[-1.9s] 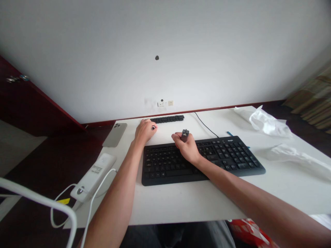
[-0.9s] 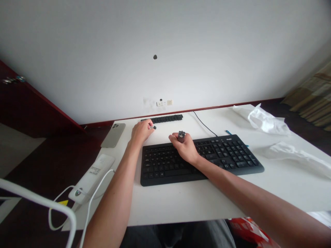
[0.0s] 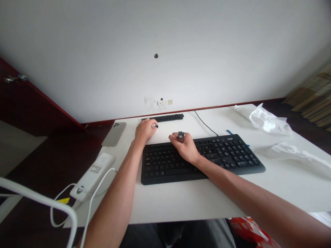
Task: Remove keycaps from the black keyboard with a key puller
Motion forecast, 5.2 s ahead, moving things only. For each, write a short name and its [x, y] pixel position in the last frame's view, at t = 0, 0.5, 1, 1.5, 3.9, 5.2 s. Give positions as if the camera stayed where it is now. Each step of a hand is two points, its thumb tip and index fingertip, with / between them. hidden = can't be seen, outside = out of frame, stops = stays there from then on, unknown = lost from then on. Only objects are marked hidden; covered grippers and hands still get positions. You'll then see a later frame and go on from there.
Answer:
black key puller: [181, 136] [180, 137] [181, 137] [181, 137] [186, 131] [195, 133]
left hand: [155, 128]/[157, 126] [153, 125]/[156, 125] [153, 124]/[155, 124] [152, 125]/[154, 122] [222, 223]/[199, 212] [176, 150]/[172, 151]
right hand: [170, 136]/[181, 143] [169, 136]/[181, 143] [169, 136]/[181, 143] [169, 136]/[181, 143] [174, 132]/[181, 142] [180, 132]/[181, 137]

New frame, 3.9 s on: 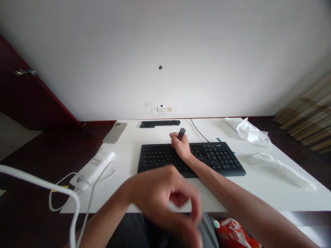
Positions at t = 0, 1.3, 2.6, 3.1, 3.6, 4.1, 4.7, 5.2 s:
black key puller: [181, 134] [188, 136] [187, 136] [188, 135] [187, 137] [184, 139] [184, 138] [184, 141]
left hand: [199, 196]/[185, 194] [171, 150]/[167, 151] [168, 145]/[166, 149] [168, 145]/[162, 152] [169, 155]/[163, 151] [172, 178]/[169, 157] [173, 178]/[170, 163] [172, 177]/[167, 158]
right hand: [170, 134]/[176, 143] [175, 134]/[176, 139] [180, 129]/[181, 139] [180, 129]/[181, 138] [179, 131]/[180, 140] [175, 135]/[178, 144] [174, 138]/[178, 146] [170, 143]/[179, 150]

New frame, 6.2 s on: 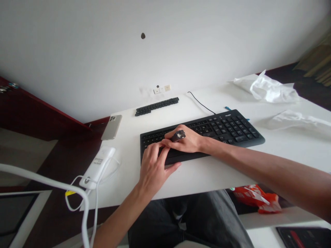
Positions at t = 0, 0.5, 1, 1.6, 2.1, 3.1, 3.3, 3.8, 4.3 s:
black key puller: [177, 136] [177, 142] [179, 127] [195, 110] [194, 108] [196, 111] stops
black keycap: hidden hidden hidden [171, 145] [156, 112] [154, 113] [154, 112] [151, 111] [151, 111]
left hand: [178, 161]/[170, 146] [183, 160]/[173, 142] [183, 160]/[173, 139] [170, 147]/[172, 140] [159, 116]/[159, 113] [154, 113]/[155, 114] [152, 114]/[154, 113] [151, 114]/[153, 112] [151, 114]/[152, 111]
right hand: [164, 142]/[176, 146] [165, 144]/[176, 147] [165, 133]/[175, 140] [178, 113]/[188, 120] [178, 113]/[188, 120] [176, 113]/[187, 121] stops

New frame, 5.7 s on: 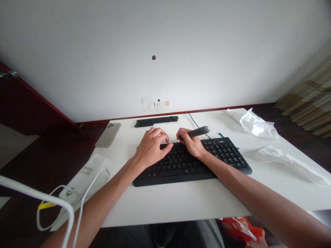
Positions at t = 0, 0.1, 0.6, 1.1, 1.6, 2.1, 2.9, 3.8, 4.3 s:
black key puller: [197, 132] [195, 132] [188, 135] [184, 137] [183, 137] [182, 135] [182, 139] [180, 148] [184, 158]
left hand: [171, 142]/[169, 143] [171, 147]/[167, 151] [170, 151]/[167, 161] [173, 153]/[170, 162] [170, 164]/[170, 162] [167, 169]/[171, 161] [167, 163]/[168, 158] [168, 168]/[167, 169] [167, 179]/[171, 166]
right hand: [179, 129]/[179, 140] [177, 131]/[178, 142] [172, 137]/[179, 146] [169, 142]/[174, 153] [168, 142]/[173, 153] [166, 142]/[173, 152] [167, 147]/[174, 157] [164, 157]/[174, 162] [165, 159]/[175, 165]

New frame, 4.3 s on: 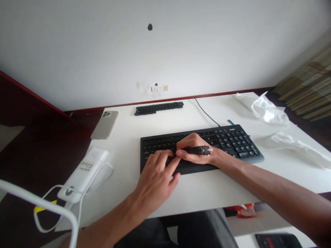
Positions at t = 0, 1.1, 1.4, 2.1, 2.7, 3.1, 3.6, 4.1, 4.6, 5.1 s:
black key puller: [198, 150] [192, 170] [192, 170] [196, 147] [206, 128] [206, 128] [205, 129] [205, 130] stops
black keycap: hidden hidden hidden hidden hidden [169, 129] [162, 115] [161, 115] [158, 113] [157, 111]
left hand: [176, 171]/[180, 158] [190, 173]/[185, 158] [190, 173]/[185, 158] [191, 172]/[185, 150] [181, 156]/[182, 146] [170, 130]/[172, 130] [160, 117]/[164, 115] [159, 116]/[162, 116] [157, 114]/[159, 113] [156, 114]/[158, 112]
right hand: [175, 152]/[186, 157] [176, 155]/[186, 162] [176, 155]/[186, 161] [182, 136]/[192, 146] [192, 121]/[202, 131] [191, 122]/[202, 132] [190, 123]/[201, 132] [188, 124]/[200, 133] stops

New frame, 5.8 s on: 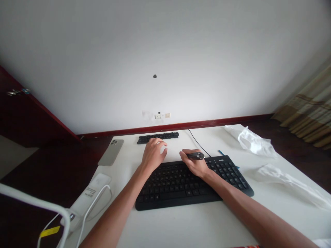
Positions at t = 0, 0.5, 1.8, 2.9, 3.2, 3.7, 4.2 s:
black key puller: [195, 156] [199, 158] [192, 155] [189, 158] [188, 160] [189, 158] [186, 154]
left hand: [165, 148]/[166, 147] [166, 154]/[156, 161] [183, 201]/[177, 176] [187, 211]/[178, 182] [185, 212]/[178, 182] [185, 209]/[179, 182] [185, 209]/[178, 182]
right hand: [181, 152]/[191, 160] [183, 151]/[181, 162] [186, 148]/[183, 163] [180, 160]/[181, 169] [179, 163]/[180, 170] [178, 161]/[176, 166] [175, 161]/[175, 163]

